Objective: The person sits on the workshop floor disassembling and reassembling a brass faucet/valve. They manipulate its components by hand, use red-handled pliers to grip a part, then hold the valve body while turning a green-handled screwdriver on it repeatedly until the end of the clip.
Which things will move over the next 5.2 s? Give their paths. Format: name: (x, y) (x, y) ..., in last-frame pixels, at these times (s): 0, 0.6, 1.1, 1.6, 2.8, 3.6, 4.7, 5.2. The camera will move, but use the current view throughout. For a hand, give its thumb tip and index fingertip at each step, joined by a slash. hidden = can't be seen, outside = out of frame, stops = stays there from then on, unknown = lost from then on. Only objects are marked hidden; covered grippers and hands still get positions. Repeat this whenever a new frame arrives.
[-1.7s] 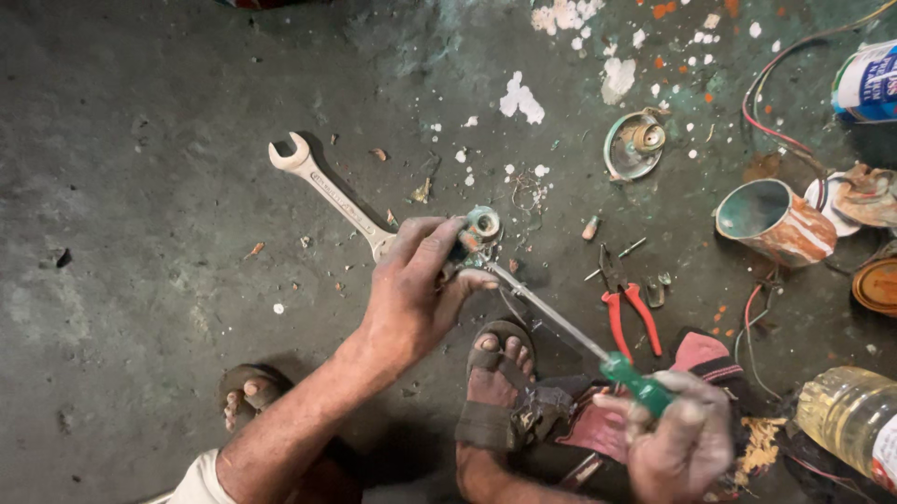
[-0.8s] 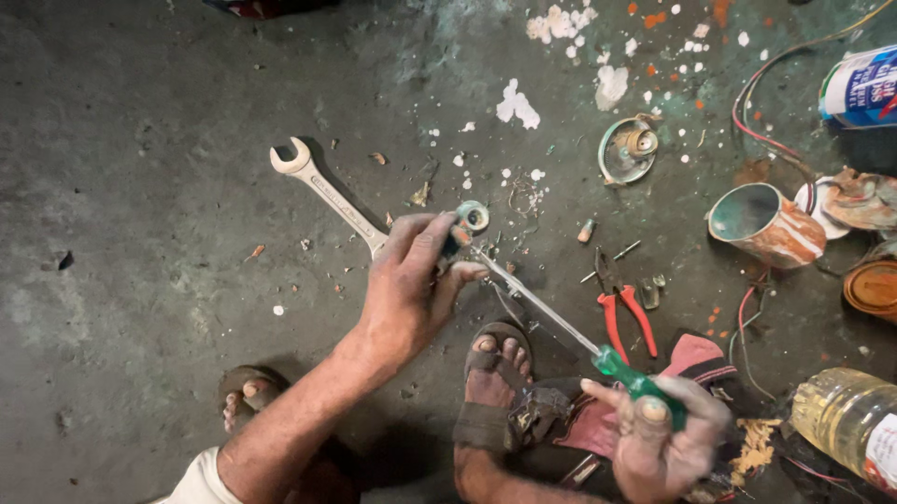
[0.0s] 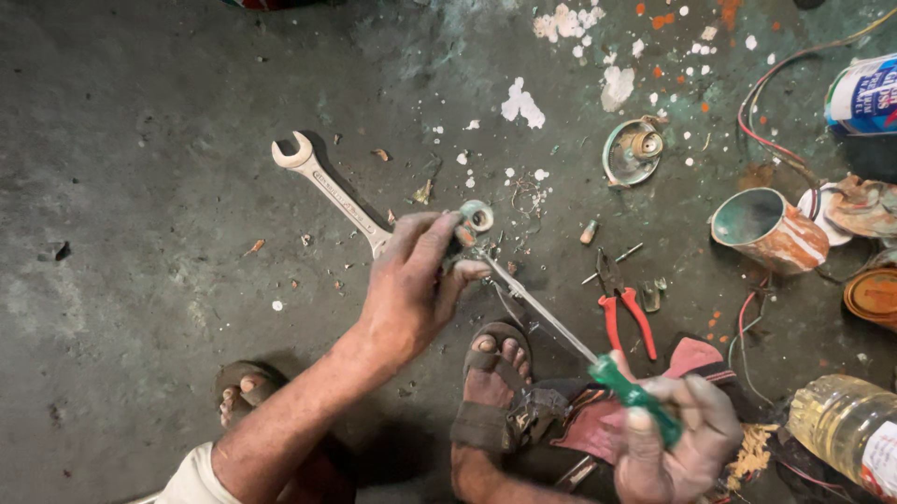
green-handled screwdriver: (580, 346) (585, 353) (583, 355) (579, 362) (574, 345) (585, 350) (577, 347) (561, 327)
left hand: (478, 269)/(454, 214) (497, 288)/(474, 219) (494, 288)/(463, 215) (495, 281)/(467, 218) (487, 274)/(463, 217) (487, 276)/(466, 220) (481, 274)/(462, 219) (484, 282)/(473, 228)
right hand: (642, 411)/(694, 381) (665, 438)/(658, 394) (646, 440)/(648, 412) (643, 439)/(642, 426) (656, 411)/(674, 380) (648, 418)/(676, 389) (640, 415)/(675, 381) (614, 413)/(676, 377)

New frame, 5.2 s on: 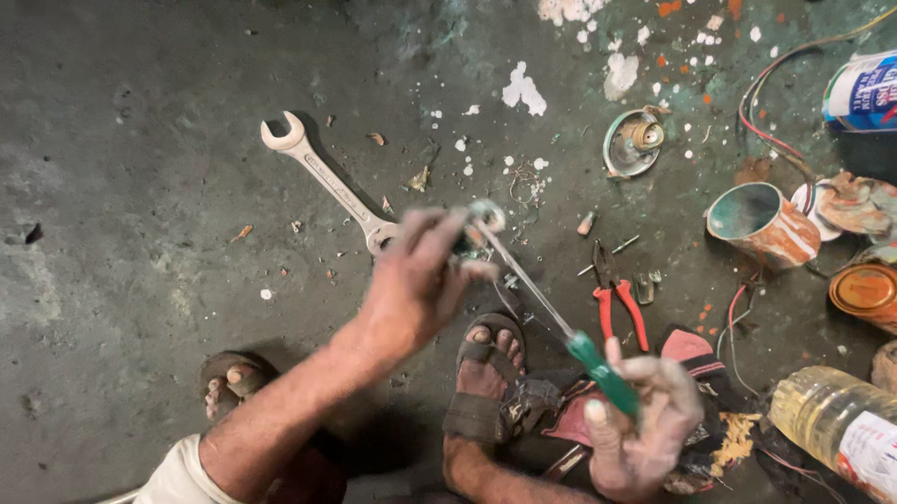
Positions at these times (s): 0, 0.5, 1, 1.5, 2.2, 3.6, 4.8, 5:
green-handled screwdriver: (558, 319) (573, 348) (565, 350) (567, 349) (573, 345) (578, 333) (582, 335) (572, 330)
left hand: (482, 274)/(472, 218) (493, 283)/(472, 216) (495, 280)/(468, 212) (495, 275)/(470, 205) (491, 272)/(462, 211) (487, 263)/(462, 209) (488, 263)/(458, 219) (481, 259)/(451, 221)
right hand: (609, 405)/(670, 370) (609, 418)/(613, 387) (599, 413)/(608, 411) (594, 411)/(597, 417) (615, 407)/(661, 368) (658, 400)/(684, 374) (654, 392)/(673, 379) (648, 398)/(675, 366)

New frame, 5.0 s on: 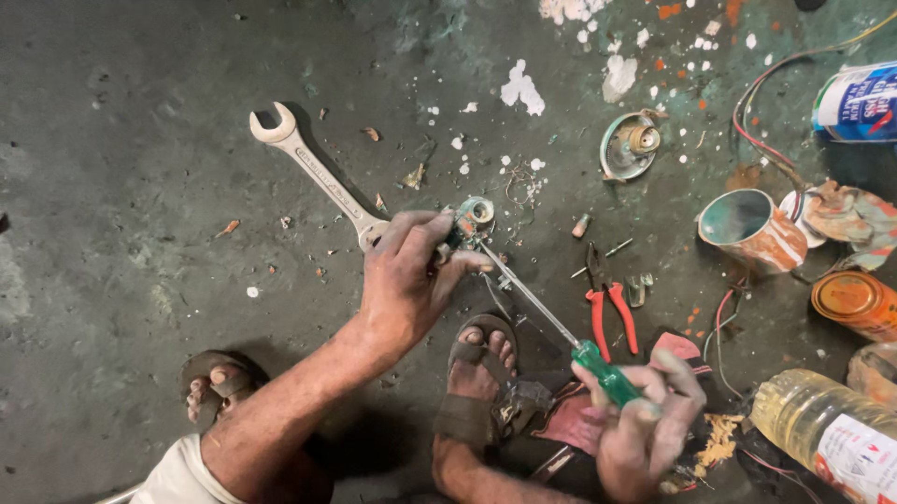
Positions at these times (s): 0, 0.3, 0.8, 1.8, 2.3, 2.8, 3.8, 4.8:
green-handled screwdriver: (565, 332) (576, 336) (554, 336) (558, 336) (554, 343) (554, 344) (545, 330) (551, 329)
right hand: (639, 401)/(665, 369) (655, 400)/(671, 384) (633, 402)/(655, 366) (611, 401)/(623, 376) (586, 403)/(651, 382) (585, 397)/(636, 378) (614, 381)/(606, 351) (605, 393)/(637, 371)

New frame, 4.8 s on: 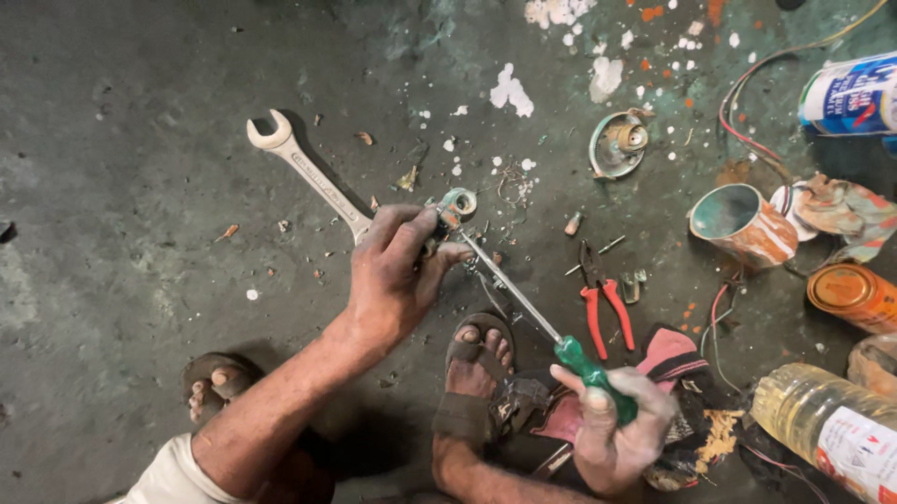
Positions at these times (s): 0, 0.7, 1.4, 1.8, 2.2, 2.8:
right hand: (600, 388)/(631, 365) (614, 395)/(636, 357) (613, 385)/(645, 360) (596, 390)/(636, 361) (593, 392)/(624, 357) (592, 397)/(628, 383)

